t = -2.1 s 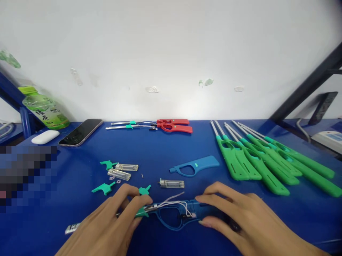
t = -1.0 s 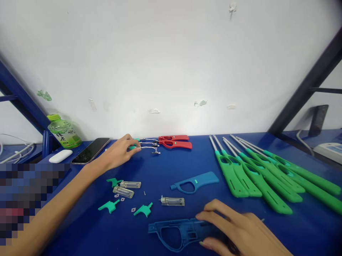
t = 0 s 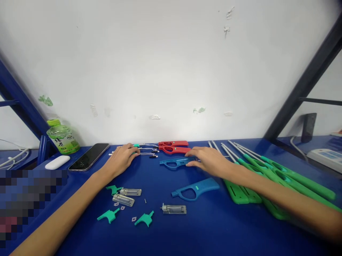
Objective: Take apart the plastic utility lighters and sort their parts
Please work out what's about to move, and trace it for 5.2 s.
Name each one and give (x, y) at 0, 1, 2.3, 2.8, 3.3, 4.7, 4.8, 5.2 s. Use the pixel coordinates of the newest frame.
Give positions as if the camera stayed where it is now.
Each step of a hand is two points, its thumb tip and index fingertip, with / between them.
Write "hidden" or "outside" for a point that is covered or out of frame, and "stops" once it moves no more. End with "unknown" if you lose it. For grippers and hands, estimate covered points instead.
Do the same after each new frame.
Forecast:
blue lighter shell half with label: (197, 188) (197, 189) (178, 162) (178, 163) (178, 163) (178, 156) stops
metal lighter nozzle with teal collar and wires: (211, 146) (211, 146) (211, 146) (211, 146) (211, 146) hidden hidden (217, 162)
right hand: (187, 163)/(186, 156) (201, 189)/(203, 184) (187, 165)/(184, 158) (186, 166)/(183, 159) (187, 166)/(183, 159) (187, 159)/(186, 152) (189, 157)/(189, 150) (220, 171)/(228, 167)

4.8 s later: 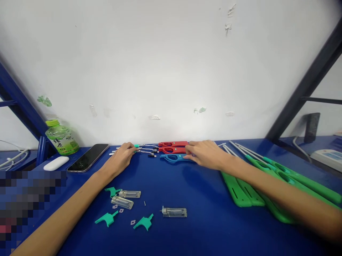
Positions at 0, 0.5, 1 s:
green lighter shell half with label: (235, 190) (237, 196) (236, 198)
clear lighter fuel tank: (175, 212) (175, 212) (170, 206)
small screwdriver with purple handle: hidden (288, 183) (279, 186)
left hand: (138, 156)/(138, 150) (147, 157)/(146, 153) (175, 210)/(175, 206)
right hand: (189, 158)/(189, 151) (221, 172)/(229, 168) (219, 172)/(225, 172)

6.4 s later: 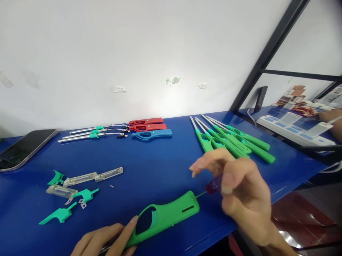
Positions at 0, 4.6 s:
small screwdriver with purple handle: (213, 187) (194, 209)
right hand: (216, 189)/(219, 184) (175, 219)/(165, 201)

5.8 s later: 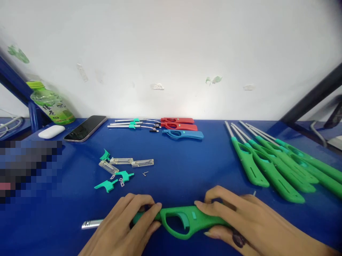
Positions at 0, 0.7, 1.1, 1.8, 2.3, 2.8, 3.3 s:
green lighter shell half with label: (193, 217) (190, 223) (191, 223) (211, 177) stops
teal plastic trigger: (184, 220) hidden hidden (190, 223) (173, 208) (157, 194) (153, 195)
small screwdriver with purple handle: (239, 238) (209, 246) (212, 244) (252, 224) (253, 235) (255, 241) (272, 250)
left hand: (151, 228)/(163, 208) (154, 220)/(163, 206) (154, 222)/(162, 205) unknown
right hand: (215, 229)/(196, 207) (182, 238)/(178, 215) (186, 237)/(178, 218) (218, 213)/(203, 195) (224, 216)/(207, 204) (227, 216)/(212, 209) (242, 218)/(225, 206)

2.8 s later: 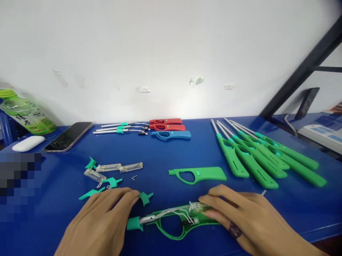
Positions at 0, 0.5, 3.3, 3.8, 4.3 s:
green lighter shell half, inner side up: (189, 221) (192, 220) (185, 222) (180, 221) (180, 221)
metal lighter nozzle with teal collar and wires: (134, 224) (132, 225) hidden (120, 137) (118, 137)
clear lighter fuel tank: (201, 208) (205, 207) (147, 178) stops
small screwdriver with purple handle: (236, 230) (249, 235) (219, 232) (218, 232) (226, 229)
left hand: (127, 209)/(139, 194) (156, 212)/(176, 210) unknown
right hand: (212, 210)/(199, 205) (224, 210)/(209, 201) (200, 220)/(179, 209) (194, 224)/(180, 207) (200, 226)/(183, 206)

